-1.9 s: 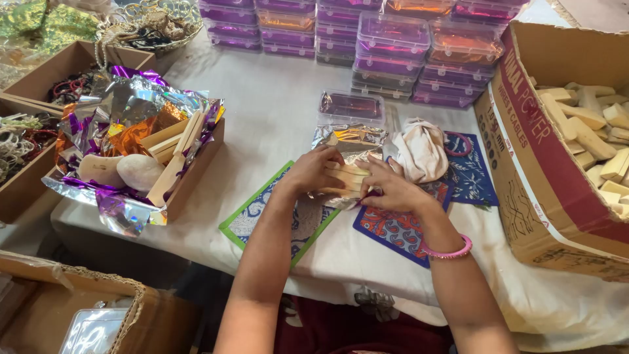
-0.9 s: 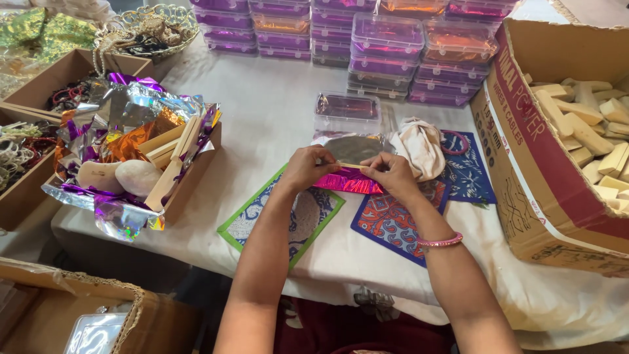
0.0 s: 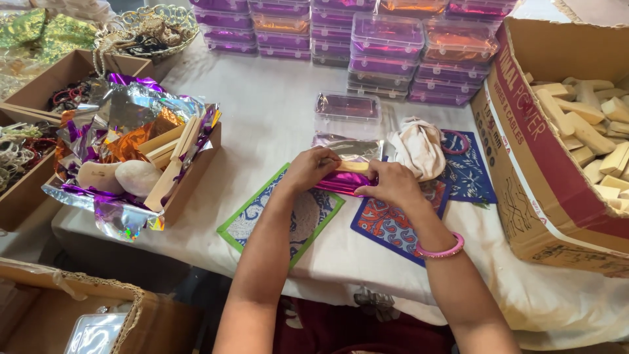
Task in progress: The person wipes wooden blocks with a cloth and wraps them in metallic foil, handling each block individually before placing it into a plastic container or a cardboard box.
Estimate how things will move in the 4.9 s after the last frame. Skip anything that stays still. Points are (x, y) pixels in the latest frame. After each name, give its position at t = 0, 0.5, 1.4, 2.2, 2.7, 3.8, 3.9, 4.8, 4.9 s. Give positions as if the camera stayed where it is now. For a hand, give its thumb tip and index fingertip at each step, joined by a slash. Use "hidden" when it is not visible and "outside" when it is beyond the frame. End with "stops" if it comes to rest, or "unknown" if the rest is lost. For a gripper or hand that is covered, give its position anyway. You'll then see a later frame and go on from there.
magenta metallic foil sheet: (346, 177) (343, 178) (348, 170) (342, 174) (339, 178) (348, 166) stops
left hand: (337, 165)/(337, 160) (339, 157)/(335, 162) (340, 172)/(338, 162) (337, 158)/(335, 157) (335, 157)/(336, 156) (332, 165)/(328, 155) (332, 157)/(326, 154) (328, 156)/(324, 141) (327, 156)/(322, 142)
right hand: (358, 193)/(373, 178) (357, 200)/(368, 185) (358, 176)/(364, 164) (349, 190)/(361, 170) (350, 193)/(360, 176) (371, 154)/(371, 152) (370, 154)/(372, 154) (369, 156)/(375, 160) (368, 158)/(374, 161)

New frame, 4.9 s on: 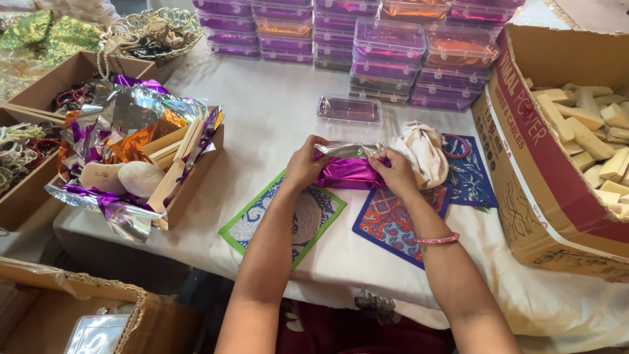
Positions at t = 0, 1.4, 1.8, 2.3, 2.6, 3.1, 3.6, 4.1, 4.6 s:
left hand: (330, 157)/(324, 143) (331, 164)/(335, 155) (344, 166)/(334, 162) (337, 167)/(331, 167) (338, 166)/(332, 160) (337, 168)/(332, 161) (324, 173)/(315, 152) (353, 207)/(359, 171) (348, 202)/(349, 169)
right hand: (370, 160)/(376, 162) (370, 153)/(363, 142) (369, 153)/(361, 148) (368, 161)/(373, 155) (380, 153)/(383, 148) (338, 195)/(348, 171) (341, 196)/(351, 167) (350, 192)/(353, 162) (353, 198)/(351, 165)

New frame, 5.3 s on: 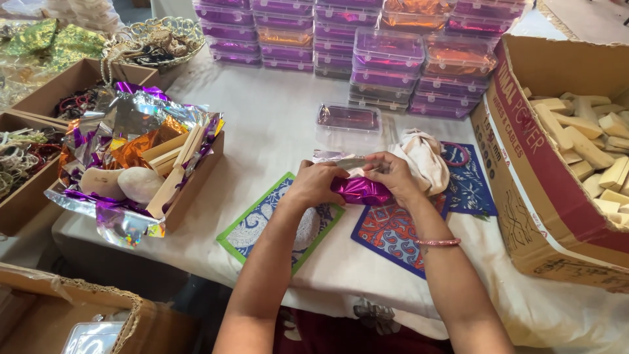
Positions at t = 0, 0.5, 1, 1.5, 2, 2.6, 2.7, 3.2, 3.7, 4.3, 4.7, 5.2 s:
left hand: (342, 210)/(346, 178) (343, 207)/(346, 179) (348, 188)/(344, 174) (351, 190)/(346, 175) (347, 179)/(340, 171) (344, 191)/(332, 171) (344, 190)/(333, 172) (333, 168)/(332, 167) stops
right hand: (366, 174)/(365, 159) (355, 193)/(353, 182) (361, 186)/(355, 175) (370, 176)/(378, 177) (361, 191)/(360, 173) (362, 188)/(365, 175) (364, 185)/(368, 171) (365, 174)/(371, 168) (363, 169)/(370, 168) (365, 163)/(372, 173) (353, 161)/(360, 163) (350, 163)/(353, 160)

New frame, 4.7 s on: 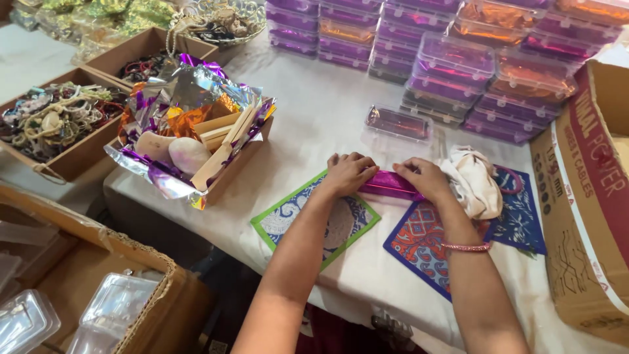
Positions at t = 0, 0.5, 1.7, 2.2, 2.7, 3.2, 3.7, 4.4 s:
magenta metallic foil sheet: (389, 184) (388, 186) (381, 185) (381, 187) (383, 189) (383, 174) (378, 172) (379, 166)
left hand: (375, 171)/(374, 168) (377, 171)/(374, 171) (375, 157)/(368, 145) (377, 173)/(378, 164) (379, 176)/(378, 156) (379, 163)/(383, 142) (372, 167)/(377, 154) (372, 171)/(373, 161)
right hand: (396, 168)/(401, 171) (392, 169)/(395, 167) (394, 173)/(397, 180) (387, 178)/(386, 171) (389, 179)/(388, 172) (391, 168)/(392, 165) (386, 176)/(385, 163) (391, 171)/(388, 166)

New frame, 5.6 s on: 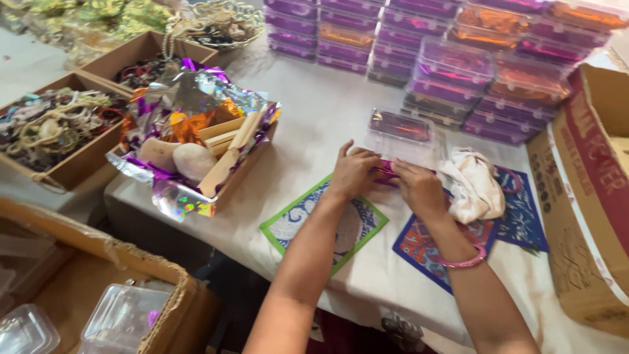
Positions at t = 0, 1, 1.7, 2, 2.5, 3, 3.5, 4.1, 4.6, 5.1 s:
magenta metallic foil sheet: (386, 172) (412, 138) (396, 134) (393, 134) (383, 133) (383, 133) (398, 144) hidden hidden hidden
clear plastic lidded container: (400, 133) (400, 133) (400, 133) (400, 133) (398, 128) (387, 130) (396, 142) (539, 55) (544, 60) (544, 60)
left hand: (378, 172)/(381, 165) (384, 155)/(377, 146) (384, 158)/(373, 149) (384, 157)/(373, 148) (382, 157)/(371, 149) (383, 154)/(365, 139) (382, 158)/(366, 144) (380, 165)/(368, 149) (372, 171)/(364, 156) (358, 181)/(350, 168)
right hand: (393, 179)/(393, 165) (427, 140)/(427, 124) (403, 131)/(399, 123) (403, 136)/(400, 129) (381, 150)/(394, 135) (384, 137)/(395, 117) (408, 155)/(402, 145) (557, 75)/(543, 72) (581, 88)/(592, 55) outside

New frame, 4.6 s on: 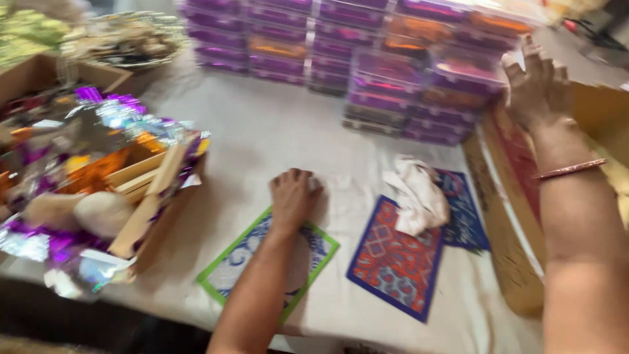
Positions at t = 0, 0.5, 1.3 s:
left hand: (321, 190)/(311, 174) (308, 201)/(299, 188) (320, 196)/(312, 181)
right hand: (504, 94)/(510, 63) (573, 184)/(607, 156) outside

